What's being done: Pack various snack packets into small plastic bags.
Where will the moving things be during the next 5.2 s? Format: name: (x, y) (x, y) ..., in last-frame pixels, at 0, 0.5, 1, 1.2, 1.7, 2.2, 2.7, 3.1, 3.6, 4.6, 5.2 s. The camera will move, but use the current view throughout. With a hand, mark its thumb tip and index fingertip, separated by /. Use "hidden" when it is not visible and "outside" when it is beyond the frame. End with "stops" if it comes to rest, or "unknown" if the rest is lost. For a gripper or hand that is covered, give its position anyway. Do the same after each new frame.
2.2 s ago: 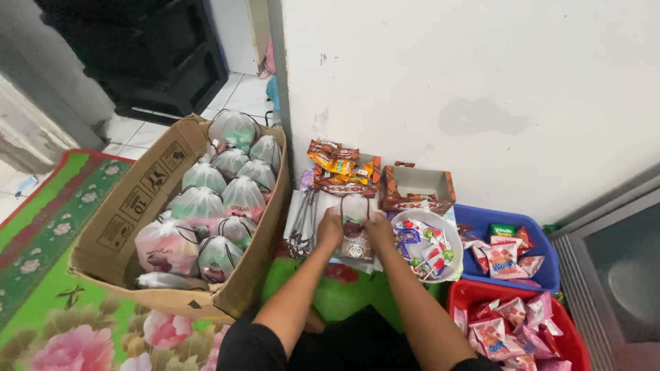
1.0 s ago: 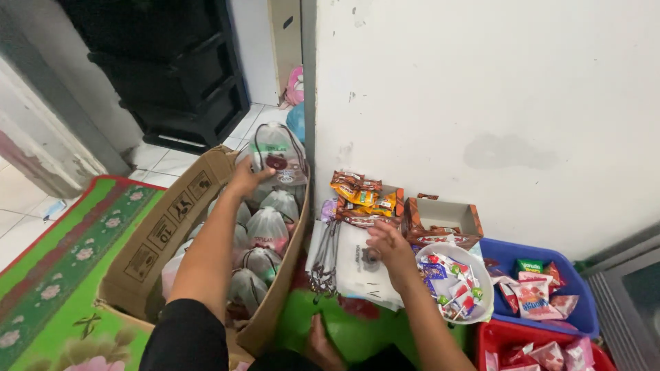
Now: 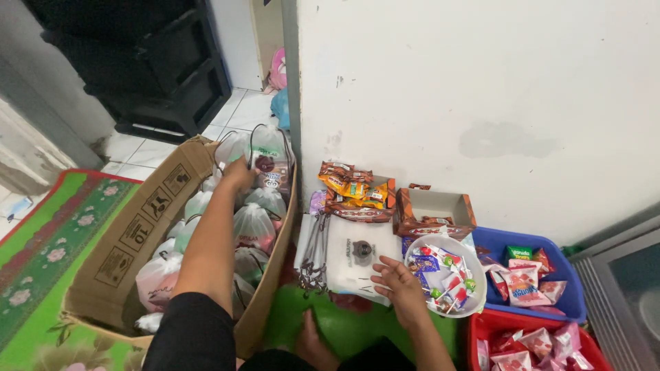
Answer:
flat bear-print drawstring bag: (356, 255) (356, 255) (356, 255) (356, 255) (353, 259) (369, 266) (365, 287) (381, 254) (361, 260) stops
left hand: (259, 170)/(251, 162) (258, 177)/(233, 144) (354, 220)/(366, 212) (338, 255)/(334, 255) (322, 255)/(327, 256) (362, 239)/(362, 234) (363, 289)/(359, 278) (353, 291)/(350, 272) (351, 306)/(356, 279) (393, 289)/(377, 250) (399, 281)/(385, 247)
right hand: (384, 269)/(381, 260) (384, 274)/(383, 264) (359, 287)/(360, 262) (358, 298)/(362, 270) (357, 303)/(363, 268) (383, 299)/(400, 275) (377, 299)/(376, 289) (378, 296)/(365, 286) (370, 297)/(360, 292) (514, 284)/(519, 273) (490, 263)/(499, 257)

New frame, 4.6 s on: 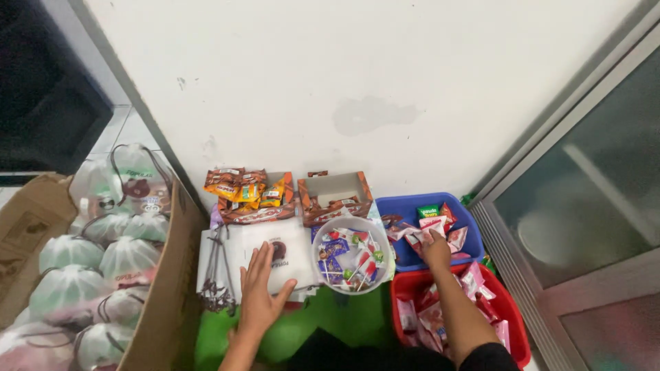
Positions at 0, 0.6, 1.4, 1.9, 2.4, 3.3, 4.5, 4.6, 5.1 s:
green snack packet: (429, 212) (429, 212) (412, 227) (342, 225) (325, 261) (327, 266) (335, 234) stops
left hand: (294, 280)/(271, 246) (304, 269)/(285, 239) (310, 271)/(297, 243) (322, 244)/(312, 221) (306, 260)/(305, 248) (301, 272)/(302, 264) (306, 288)/(300, 264) (308, 287)/(301, 264) (311, 290)/(305, 267)
right hand: (426, 239)/(430, 228) (408, 225)/(415, 217) (408, 238)/(408, 234) (350, 258)/(345, 243) (356, 263)/(355, 247) (347, 266)/(352, 265) (433, 326)/(431, 312) (428, 333)/(427, 315) (419, 307)/(423, 304)

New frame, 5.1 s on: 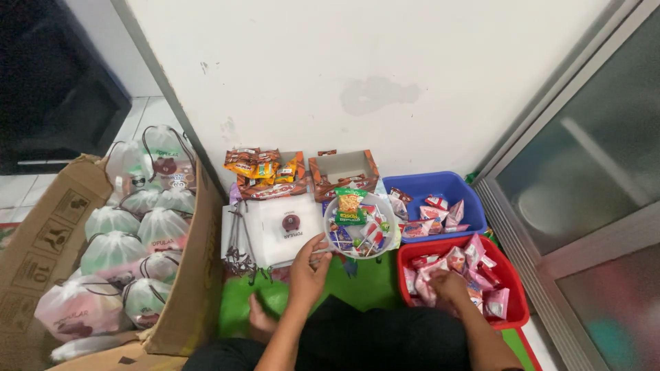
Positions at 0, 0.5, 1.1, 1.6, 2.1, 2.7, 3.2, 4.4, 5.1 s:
red panda snack packet: hidden hidden hidden (415, 243) (352, 256) (344, 249) (357, 253) (349, 222) (348, 223)
left hand: (329, 254)/(324, 235) (327, 253)/(324, 236) (323, 256)/(321, 240) (340, 255)/(340, 240) (330, 248)/(334, 251) (319, 251)/(325, 245) (318, 253)/(328, 247) (291, 265)/(295, 259) (292, 253)/(294, 250)
right hand: (426, 279)/(429, 276) (452, 261)/(458, 249) (412, 272)/(420, 271) (422, 248)/(434, 253) (367, 251)/(364, 254) (370, 251)/(358, 244) (367, 253)/(368, 242) (352, 216)/(352, 205) (356, 198)/(355, 188)

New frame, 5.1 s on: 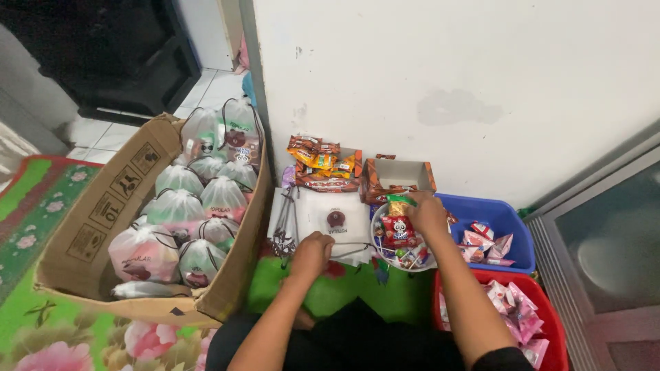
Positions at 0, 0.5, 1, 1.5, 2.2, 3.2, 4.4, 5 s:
green snack packet: (400, 206) (402, 203) (374, 253) (368, 261) (360, 251) (347, 224) (353, 209) (353, 209)
left hand: (332, 246)/(334, 243) (330, 243)/(337, 239) (327, 247)/(340, 231) (332, 259)/(347, 233) (347, 272)/(358, 248) (333, 275)/(356, 250) (324, 251)/(336, 237) (340, 237)/(348, 222)
right hand: (406, 207)/(406, 197) (403, 209)/(408, 195) (386, 257)/(403, 233) (374, 280)/(388, 256) (359, 262)/(381, 257) (352, 257)/(342, 251) (389, 184)/(388, 183) (415, 177)/(417, 169)

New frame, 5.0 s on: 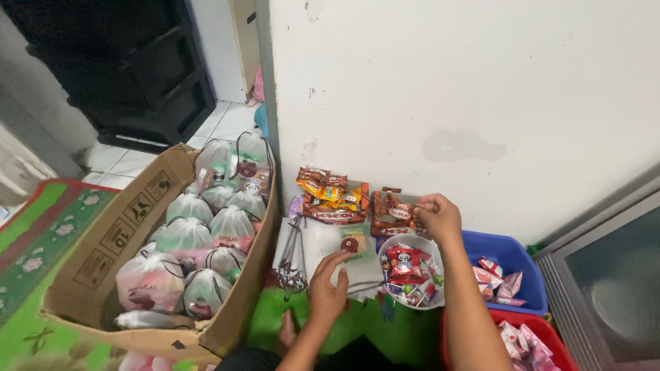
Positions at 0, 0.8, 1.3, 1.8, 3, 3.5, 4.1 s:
brown chocolate snack packet: (404, 209) (388, 256) (391, 274) (385, 280) (372, 309) (369, 297) (343, 260)
left hand: (342, 270)/(351, 255) (361, 248)/(369, 248) (374, 275)/(373, 258) (359, 276)/(363, 266) (342, 297)/(344, 294) (347, 310)/(357, 287) (344, 301)/(348, 282)
right hand: (417, 210)/(419, 203) (403, 263)/(401, 268) (411, 276)/(410, 265) (403, 288)/(404, 278) (375, 331)/(382, 329) (367, 314)/(371, 313) (347, 284)/(344, 287)

